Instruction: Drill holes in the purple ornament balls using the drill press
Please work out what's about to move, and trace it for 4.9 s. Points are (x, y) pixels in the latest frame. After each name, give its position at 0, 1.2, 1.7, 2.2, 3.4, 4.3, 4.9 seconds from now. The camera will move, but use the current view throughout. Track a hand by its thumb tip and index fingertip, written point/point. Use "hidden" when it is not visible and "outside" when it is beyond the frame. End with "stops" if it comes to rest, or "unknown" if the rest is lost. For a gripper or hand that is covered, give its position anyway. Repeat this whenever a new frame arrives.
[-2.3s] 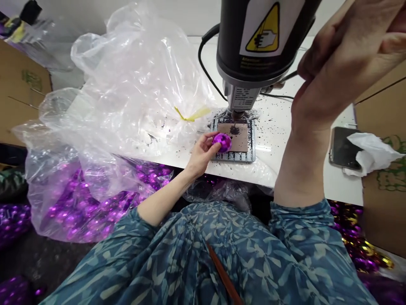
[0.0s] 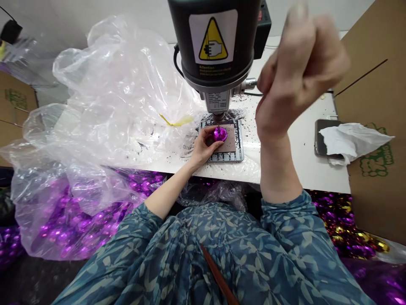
purple ornament ball: (219, 134) (209, 150) (207, 149) (199, 148) hidden hidden hidden
drill press lever with red knob: (260, 83) (273, 43) stops
left hand: (223, 142)/(216, 129) (209, 152)/(205, 145) (209, 152)/(203, 143) (202, 156)/(194, 143) (187, 177)/(176, 169) (199, 158)/(197, 151) (196, 157)/(198, 149)
right hand: (304, 14)/(278, 84) outside/(254, 19) (252, 12)/(251, 28) (273, 66)/(264, 40) (253, 202)/(259, 193) unknown

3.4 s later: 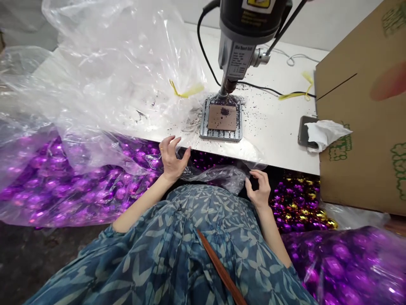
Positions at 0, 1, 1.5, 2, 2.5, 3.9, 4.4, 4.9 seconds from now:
clear plastic bag of purple balls: (214, 174) (214, 174) (214, 174) (216, 170) (212, 170) (211, 167) (211, 160) (228, 179)
large empty clear plastic bag: (121, 68) (121, 68) (121, 68) (121, 68) (121, 68) (121, 68) (121, 68) (125, 61)
left hand: (189, 149)/(179, 139) (202, 134)/(200, 128) (197, 134)/(200, 127) (200, 156)/(198, 153) (189, 151)/(193, 154) (208, 165)/(207, 160) (206, 167)/(203, 158) (157, 118)/(162, 114)

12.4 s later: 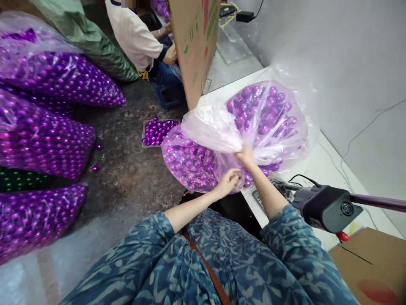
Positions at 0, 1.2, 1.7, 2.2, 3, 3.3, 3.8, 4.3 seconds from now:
clear plastic bag of purple balls: (261, 125) hidden (252, 129) (249, 131) (245, 133) (245, 129) (226, 133) (211, 135)
wide-open clear bag of purple balls: (197, 159) (193, 163) (184, 167) (185, 157) (185, 154) (190, 155) (186, 158) (168, 146)
left hand: (237, 175)/(239, 170) (170, 155)/(177, 157) (160, 153)/(160, 149) (167, 163)/(171, 150) (171, 151)/(161, 137) (178, 143)/(168, 134) (185, 124)/(183, 118) (198, 167)/(197, 165)

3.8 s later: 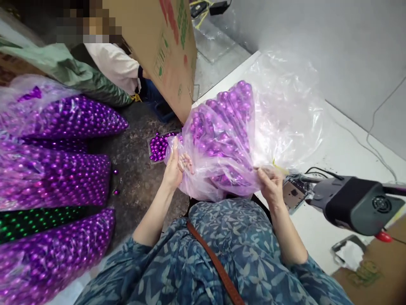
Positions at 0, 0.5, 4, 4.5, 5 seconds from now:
clear plastic bag of purple balls: (222, 140) (208, 144) (170, 169) (164, 170) (157, 170)
wide-open clear bag of purple balls: (187, 174) (167, 166) (215, 164) (211, 164) (209, 169)
left hand: (175, 145)/(176, 136) (201, 179)/(200, 177) (90, 164)/(92, 168) unknown
right hand: (256, 168)/(251, 169) (195, 189)/(195, 192) (205, 184)/(209, 179) unknown

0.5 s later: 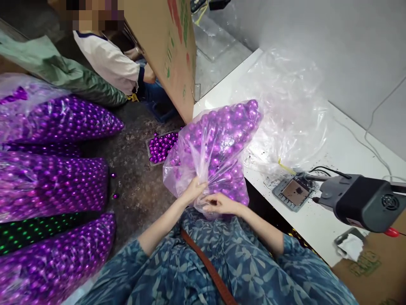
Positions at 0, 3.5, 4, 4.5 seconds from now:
clear plastic bag of purple balls: (216, 148) (178, 176) (171, 176) (164, 177)
wide-open clear bag of purple balls: (176, 174) (220, 166) (216, 166) (214, 172)
left hand: (210, 184)/(209, 182) (95, 176)/(97, 180) unknown
right hand: (207, 195)/(206, 198) (213, 188)/(217, 182) unknown

